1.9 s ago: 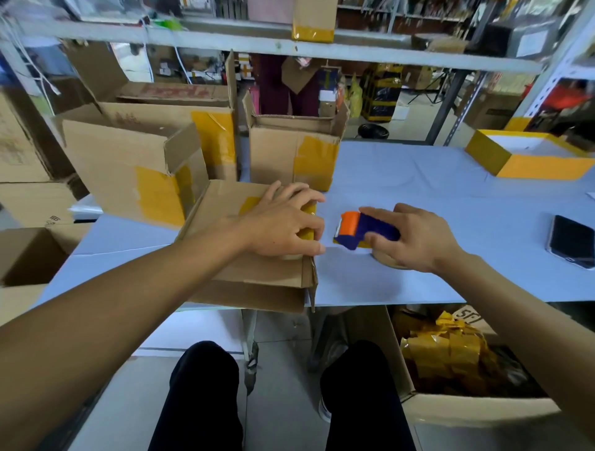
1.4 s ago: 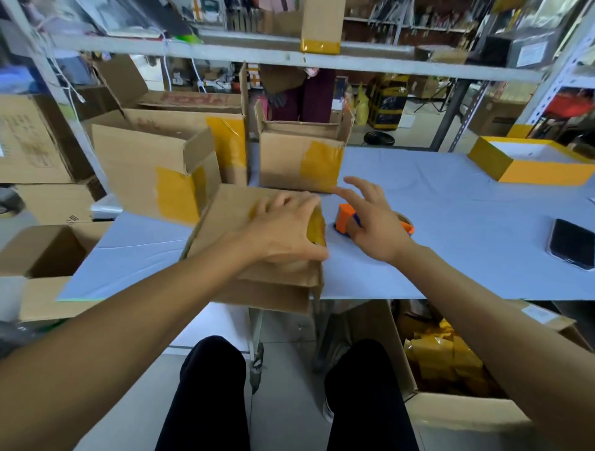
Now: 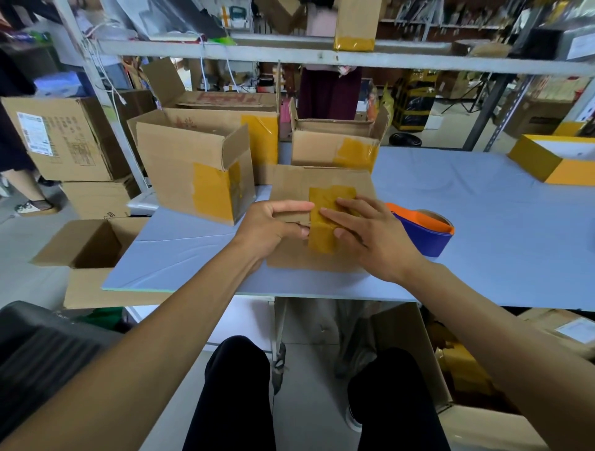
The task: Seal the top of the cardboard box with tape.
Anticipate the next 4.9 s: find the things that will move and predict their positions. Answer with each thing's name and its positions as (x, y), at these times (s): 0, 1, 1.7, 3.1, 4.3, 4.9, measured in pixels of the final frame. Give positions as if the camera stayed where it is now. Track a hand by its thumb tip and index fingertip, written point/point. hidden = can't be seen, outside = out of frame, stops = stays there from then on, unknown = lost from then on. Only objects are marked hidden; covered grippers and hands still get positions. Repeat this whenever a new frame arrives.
small cardboard box with yellow tape patches: (318, 219) (315, 219) (317, 219) (320, 217) (312, 225) (328, 241)
left hand: (309, 233)/(312, 206) (315, 232)/(311, 214) (309, 238)/(310, 216) (337, 237)/(337, 221) (333, 240)/(314, 211) (330, 259)/(330, 209)
right hand: (338, 226)/(324, 209) (327, 229)/(323, 216) (323, 242)/(324, 215) (347, 235)/(343, 211) (334, 212)/(348, 172) (354, 217)/(365, 192)

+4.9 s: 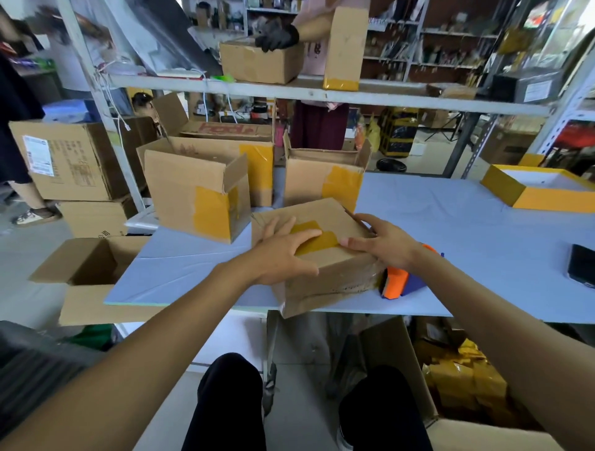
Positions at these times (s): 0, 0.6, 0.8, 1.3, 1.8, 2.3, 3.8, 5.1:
small cardboard box with yellow tape patches: (318, 258) (311, 245) (309, 248) (313, 246) (312, 243) (319, 238) (346, 196) (324, 242)
left hand: (319, 273)/(320, 229) (321, 266)/(311, 211) (319, 264)/(311, 215) (320, 262)/(312, 215) (317, 259)/(313, 212) (316, 255)/(323, 213) (347, 247)/(351, 185) (312, 225)/(296, 225)
right hand: (341, 236)/(351, 214) (334, 228)/(336, 202) (337, 230)/(350, 207) (347, 234)/(351, 209) (347, 238)/(348, 210) (380, 235)/(379, 205) (352, 190)/(389, 180) (363, 243)/(370, 236)

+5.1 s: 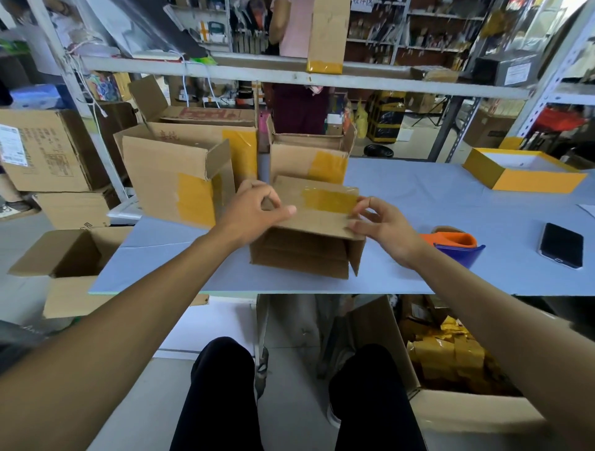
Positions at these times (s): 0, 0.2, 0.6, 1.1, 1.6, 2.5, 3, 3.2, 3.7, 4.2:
small cardboard box with yellow tape patches: (309, 226) (309, 230) (315, 226) (319, 220) (324, 207) (325, 206) (319, 196) (308, 179) (300, 215) (304, 217)
left hand: (296, 209)/(281, 210) (304, 229)/(298, 202) (321, 234)/(303, 193) (285, 253)/(275, 189) (297, 239)/(281, 162) (295, 208)/(282, 158) (309, 166)/(292, 179) (300, 165)/(295, 176) (304, 237)/(297, 193) (318, 235)/(305, 240)
right hand: (347, 226)/(353, 218) (344, 235)/(345, 210) (350, 233)/(358, 202) (340, 243)/(351, 201) (354, 190)/(364, 178) (353, 189)/(374, 177) (303, 239)/(342, 178) (326, 212)/(332, 175) (340, 226)/(323, 207) (335, 226)/(337, 199)

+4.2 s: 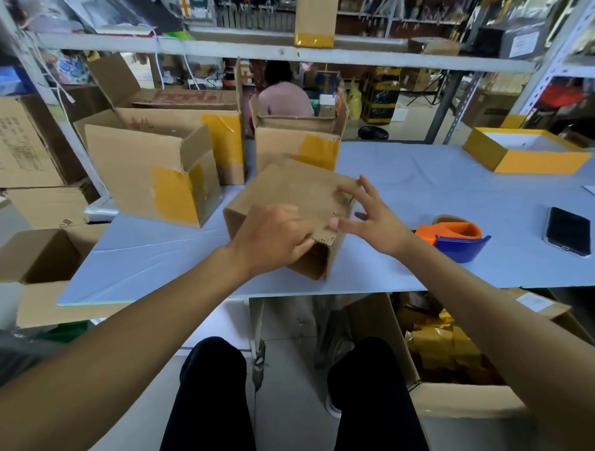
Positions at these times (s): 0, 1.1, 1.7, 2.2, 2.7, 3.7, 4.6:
small cardboard box with yellow tape patches: (293, 214) (302, 233) (295, 239) stops
orange and blue tape dispenser: (452, 240) (446, 241) (400, 197) (370, 190) (400, 191) (384, 209) (378, 205)
left hand: (309, 234)/(295, 240) (366, 231)/(355, 215) (332, 184)/(338, 194) (323, 179)/(322, 186) (289, 175)/(289, 181) (365, 224)/(349, 196) (359, 223)/(345, 215)
right hand: (328, 222)/(330, 191) (442, 243)/(440, 225) (413, 186)/(394, 170) (366, 201)/(360, 159) (401, 202)/(390, 163) (379, 210)/(369, 192) (371, 214)/(362, 193)

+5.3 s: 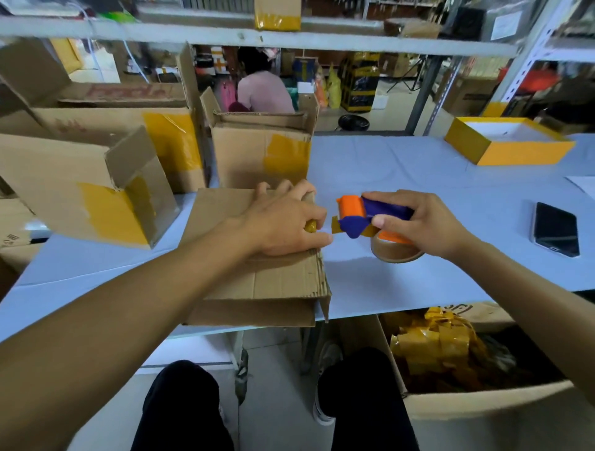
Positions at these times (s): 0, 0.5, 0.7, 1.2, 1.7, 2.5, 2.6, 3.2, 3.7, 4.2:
small cardboard box with yellow tape patches: (256, 260) (254, 264) (254, 264) (254, 264) (267, 258) (271, 255) (268, 256) (265, 254) stops
orange and blue tape dispenser: (377, 223) (365, 215) (367, 222) (364, 240) (369, 241) (379, 251) (377, 251) (371, 258) (380, 237) (375, 226)
left hand: (332, 235)/(319, 228) (315, 210)/(306, 222) (282, 210)/(277, 221) (254, 233)/(238, 243) (308, 234)/(327, 198) (352, 254)/(336, 241) (347, 252)/(331, 244) (346, 251)/(332, 248) (341, 247)/(330, 246) (342, 249)/(342, 210)
right hand: (373, 217)/(364, 193) (365, 210)/(355, 176) (366, 221)/(356, 185) (363, 236)/(348, 203) (368, 239)/(355, 204) (373, 252)/(359, 217) (369, 252)/(355, 220) (356, 258)/(344, 228) (372, 231)/(365, 205) (376, 227)/(372, 195)

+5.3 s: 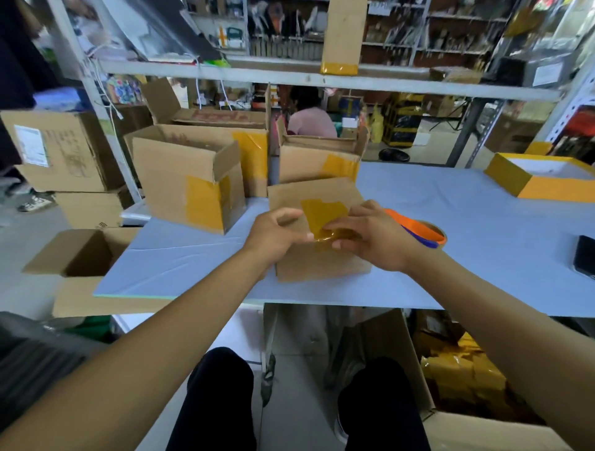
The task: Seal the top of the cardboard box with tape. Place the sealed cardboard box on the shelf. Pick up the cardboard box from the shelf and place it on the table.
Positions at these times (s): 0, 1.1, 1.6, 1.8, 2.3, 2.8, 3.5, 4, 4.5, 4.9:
small cardboard box with yellow tape patches: (318, 231) (316, 228) (316, 228) (317, 226) (332, 190) (310, 192) (308, 199) stops
tall narrow cardboard box with yellow-taped base: (344, 35) (344, 35) (344, 35) (344, 35) (344, 35) (344, 35) (344, 35) (344, 35) outside outside
left hand: (316, 237)/(303, 214) (310, 237)/(311, 226) (322, 241)/(300, 211) (317, 249)/(296, 202) (315, 191)/(260, 138) (288, 210)/(258, 164) (308, 110)/(277, 41) (335, 51)/(310, 5) (339, 49)/(329, 2) (354, 56)/(327, 14)
right hand: (335, 239)/(326, 225) (321, 233)/(319, 225) (333, 239)/(329, 218) (332, 255)/(329, 215) (359, 211)/(388, 169) (349, 205)/(358, 173) (364, 95)/(398, 54) (353, 41)/(385, 16) (341, 34)/(362, 13) (349, 34)/(386, 22)

